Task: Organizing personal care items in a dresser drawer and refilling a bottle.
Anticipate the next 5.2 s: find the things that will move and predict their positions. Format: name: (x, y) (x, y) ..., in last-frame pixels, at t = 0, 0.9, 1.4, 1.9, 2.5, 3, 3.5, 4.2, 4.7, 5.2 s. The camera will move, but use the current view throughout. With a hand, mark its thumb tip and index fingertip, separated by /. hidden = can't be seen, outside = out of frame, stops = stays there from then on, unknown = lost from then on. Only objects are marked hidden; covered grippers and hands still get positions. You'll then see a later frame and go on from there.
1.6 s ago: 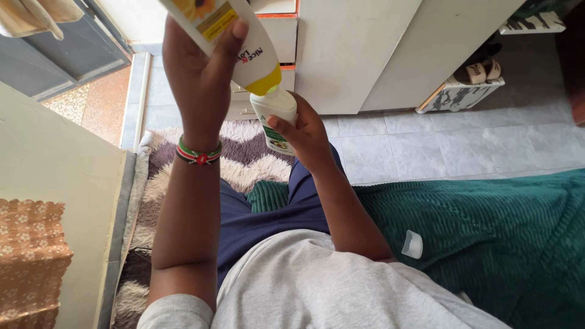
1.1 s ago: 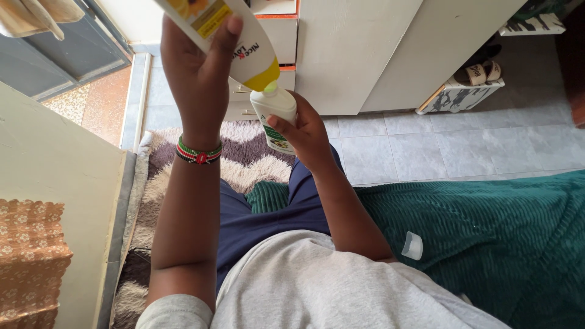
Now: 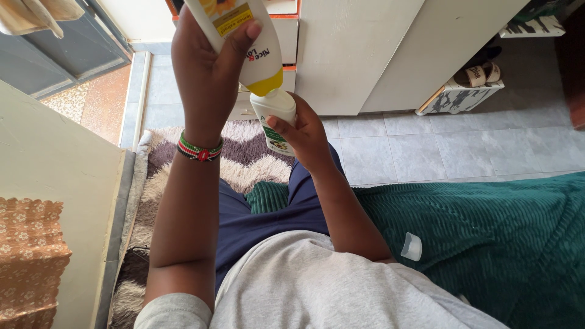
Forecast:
large white and yellow lotion bottle: (236, 27) (230, 33) (223, 32) (210, 31) (231, 29) (228, 25) (231, 26) (226, 28) (211, 30) (217, 36)
left hand: (255, 28)/(234, 14) (247, 31)/(223, 10) (239, 33)/(215, 13) (235, 33)/(213, 19) (247, 28)/(225, 7) (247, 26)/(226, 15) (249, 25)/(229, 16) (237, 20)/(223, 12) (229, 41)/(206, 19) (234, 44)/(213, 30)

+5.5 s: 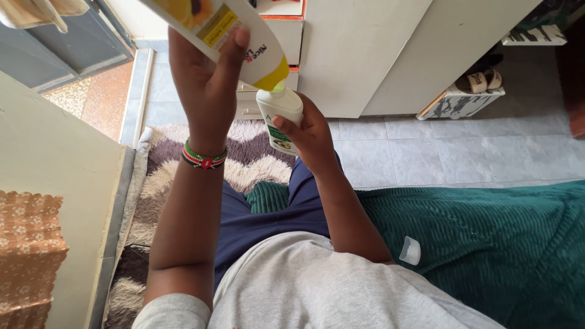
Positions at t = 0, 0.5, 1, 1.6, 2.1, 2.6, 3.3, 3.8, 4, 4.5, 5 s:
large white and yellow lotion bottle: (223, 31) (240, 31) (246, 27) (242, 29) (222, 32) (235, 30) (242, 32) (247, 31) (247, 32) (246, 33) (237, 30)
left hand: (243, 39)/(222, 22) (256, 36)/(233, 12) (262, 31)/(241, 9) (257, 29)/(235, 6) (235, 35)/(216, 19) (249, 37)/(228, 19) (254, 34)/(234, 14) (260, 32)/(236, 9) (261, 29)/(235, 1) (257, 32)/(236, 11) (254, 34)/(232, 14)

